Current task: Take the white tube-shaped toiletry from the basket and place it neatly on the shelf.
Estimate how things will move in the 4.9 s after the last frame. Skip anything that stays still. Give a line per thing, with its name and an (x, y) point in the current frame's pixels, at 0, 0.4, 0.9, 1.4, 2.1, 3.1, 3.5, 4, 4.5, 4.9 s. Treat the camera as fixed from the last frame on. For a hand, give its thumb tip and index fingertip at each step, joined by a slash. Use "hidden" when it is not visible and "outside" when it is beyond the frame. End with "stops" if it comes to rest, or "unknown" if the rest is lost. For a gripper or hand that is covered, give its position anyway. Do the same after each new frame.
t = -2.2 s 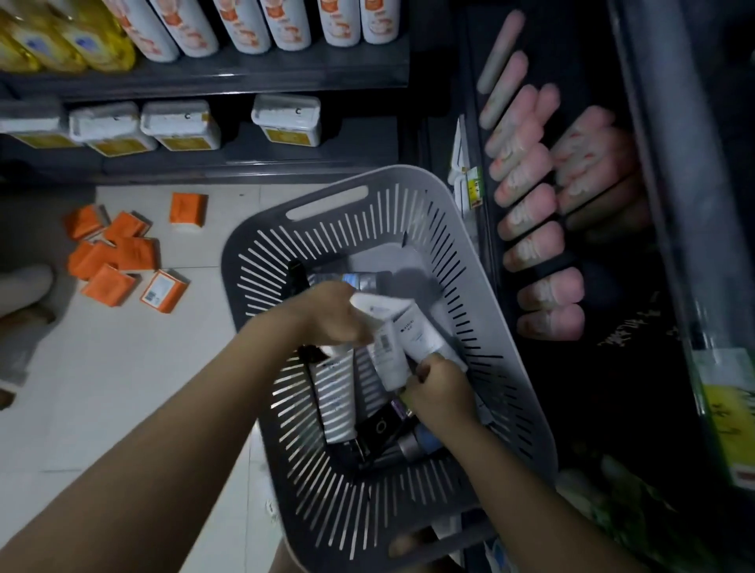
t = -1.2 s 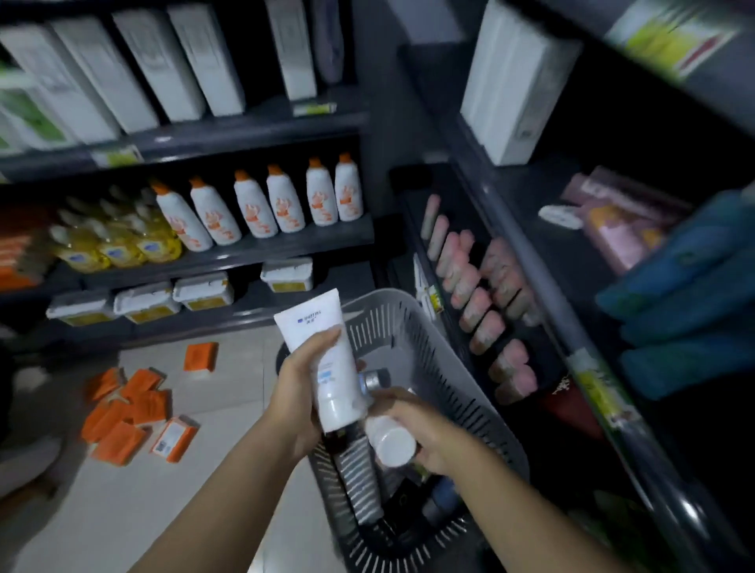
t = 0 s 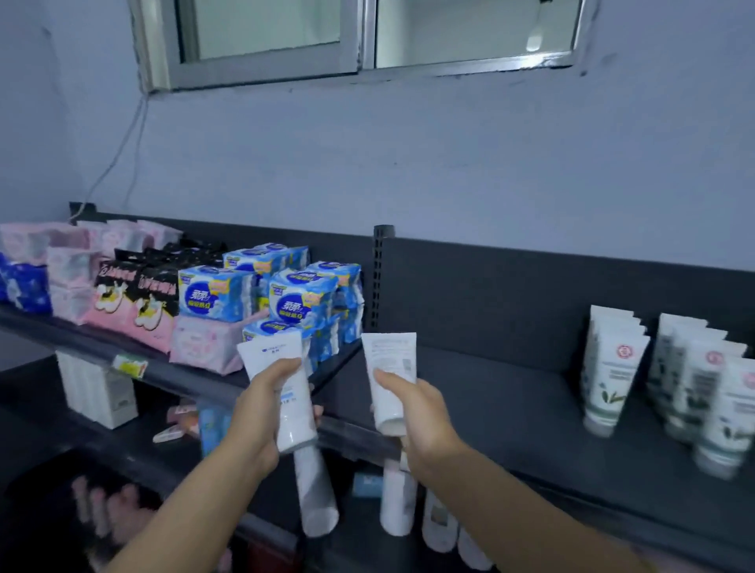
white tube with blue logo: (281, 390) (409, 382) (484, 360) (536, 351) (546, 341) (546, 340) (549, 340) (548, 337) stops
white tube with blue logo: (390, 380) (493, 396) (533, 383) (535, 379) (530, 375) (547, 352) (548, 354) (547, 354) (559, 358) (548, 353)
left hand: (302, 367)/(306, 372) (424, 365)/(421, 365) (498, 359)/(491, 345) (553, 369)/(542, 355) (562, 365)/(547, 356) (525, 312)/(524, 305) (540, 310)/(546, 315) (537, 308)/(544, 310) (537, 303)/(542, 305) (539, 309)/(546, 311)
right hand: (372, 376)/(372, 376) (457, 395)/(467, 382) (516, 395)/(531, 373) (502, 398)/(555, 372) (498, 388)/(546, 381) (513, 360)/(564, 364) (514, 370)/(565, 371) (513, 378)/(558, 374) (531, 378)/(554, 373) (522, 374)/(551, 374)

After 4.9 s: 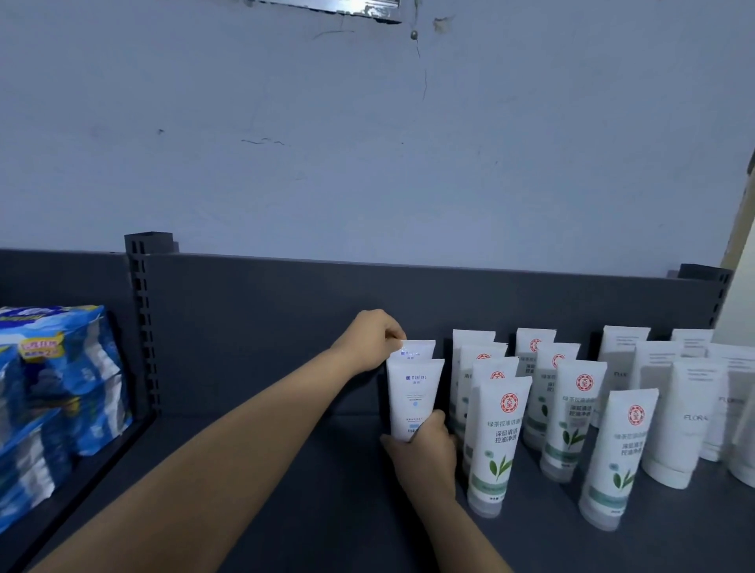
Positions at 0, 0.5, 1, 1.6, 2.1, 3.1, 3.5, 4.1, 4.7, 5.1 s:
left hand: (394, 339)/(401, 340) (386, 346)/(389, 339) (391, 344)/(386, 339) (285, 450)/(263, 416) unknown
right hand: (383, 435)/(418, 426) (382, 432)/(422, 419) (369, 430)/(416, 418) (259, 503)/(352, 417) unknown

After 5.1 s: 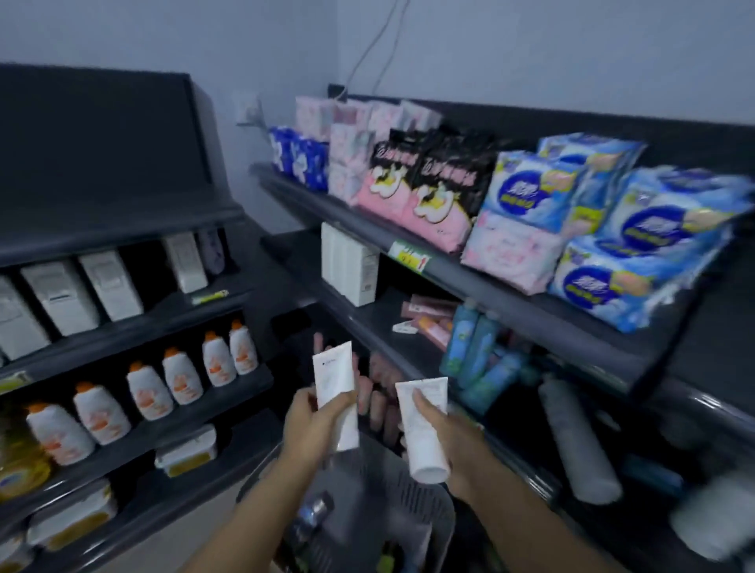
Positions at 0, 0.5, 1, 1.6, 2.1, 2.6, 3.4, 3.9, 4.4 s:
white tube with blue logo: (337, 396) (654, 347) outside outside outside outside outside outside outside
white tube with blue logo: (425, 428) outside outside outside outside outside outside outside outside
left hand: (357, 390)/(336, 396) (720, 383)/(617, 326) outside outside outside outside outside outside outside
right hand: (401, 397)/(400, 419) (747, 409)/(752, 356) outside outside outside outside outside outside outside

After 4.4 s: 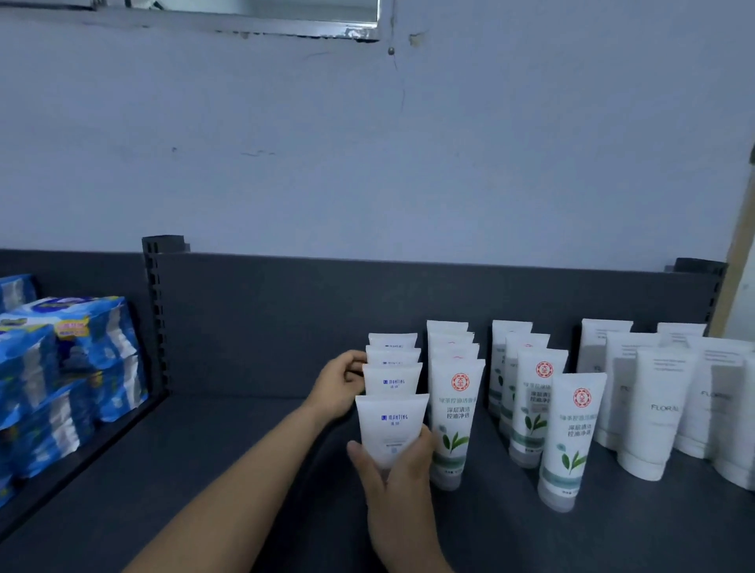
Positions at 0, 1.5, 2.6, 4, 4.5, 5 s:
white tube with blue logo: (390, 393) (390, 393) (392, 392) (392, 402) (373, 401) (363, 394)
white tube with blue logo: (390, 439) (392, 432) (393, 433) (388, 441) (378, 433) (362, 430)
left hand: (369, 383)/(375, 367) (377, 349)/(381, 342) (385, 379)/(386, 371) (386, 372)/(386, 368) (366, 366)/(367, 365) (385, 341)/(380, 351)
right hand: (344, 448)/(398, 412) (351, 436)/(403, 414) (353, 437)/(407, 414) (434, 477)/(453, 468) (334, 475)/(394, 437) (346, 458)/(376, 438)

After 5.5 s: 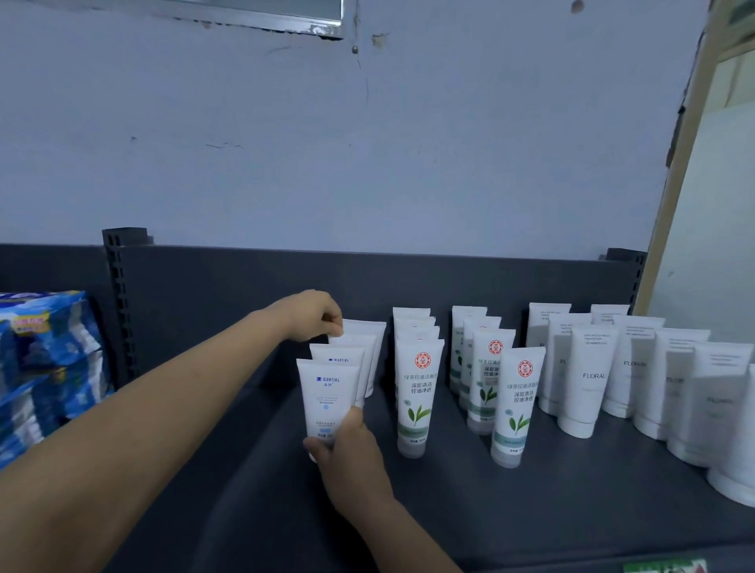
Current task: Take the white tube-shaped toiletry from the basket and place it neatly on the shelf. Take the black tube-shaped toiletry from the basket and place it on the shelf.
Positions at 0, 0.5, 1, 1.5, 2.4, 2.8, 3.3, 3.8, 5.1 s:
white tube with blue logo: (365, 348) (366, 348) (348, 336) (354, 338) (350, 338) (343, 337) (334, 337) (334, 337) hidden
white tube with blue logo: (353, 364) (353, 364) (353, 364) (353, 364) (345, 354) (337, 355) (334, 353) (335, 353) hidden
left hand: (340, 329)/(337, 333) (355, 323)/(357, 321) (334, 317)/(338, 321) (341, 324)/(346, 318) (349, 344)/(324, 349) (322, 323)/(331, 327) (334, 331)/(330, 328) (333, 348)/(335, 349) unknown
right hand: (309, 433)/(337, 413) (307, 432)/(337, 406) (308, 433)/(334, 416) (300, 439)/(342, 404) (297, 437)/(339, 382) (301, 437)/(337, 387) (295, 431)/(339, 390) (298, 441)/(341, 383) unknown

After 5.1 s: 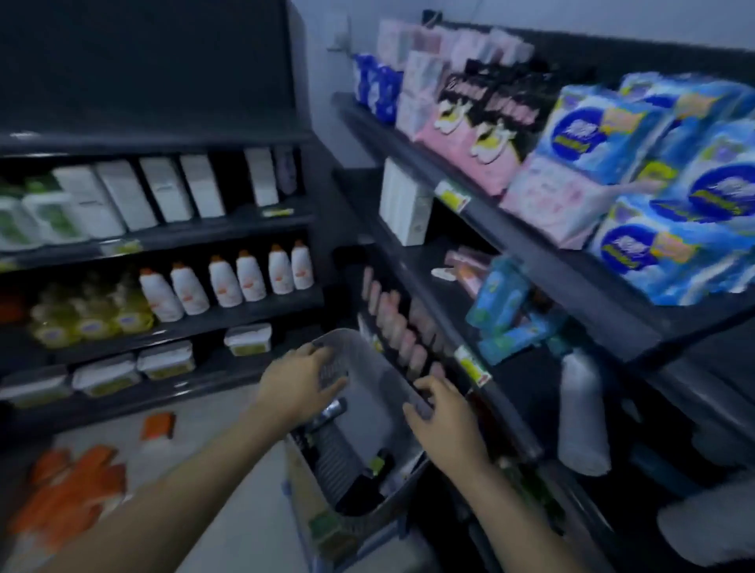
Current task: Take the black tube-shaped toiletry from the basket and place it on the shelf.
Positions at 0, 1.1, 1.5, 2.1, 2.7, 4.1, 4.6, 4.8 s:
Nivea Men tube with silver cap: (323, 416) (311, 408) (321, 407) (325, 410) (329, 394) outside outside outside
Nivea Men tube with silver cap: hidden (403, 456) (397, 474) (369, 460) hidden outside outside outside
black tube with green cap: (367, 482) (367, 482) (367, 482) (341, 451) (342, 435) hidden hidden hidden
left hand: (350, 373)/(338, 342) (328, 407)/(327, 392) (345, 413)/(327, 396) (331, 422)/(312, 409) (340, 420)/(314, 399) outside outside outside
right hand: (404, 403)/(411, 388) (360, 450)/(404, 442) (385, 449)/(412, 445) (366, 455)/(375, 439) (346, 431)/(346, 421) outside outside outside

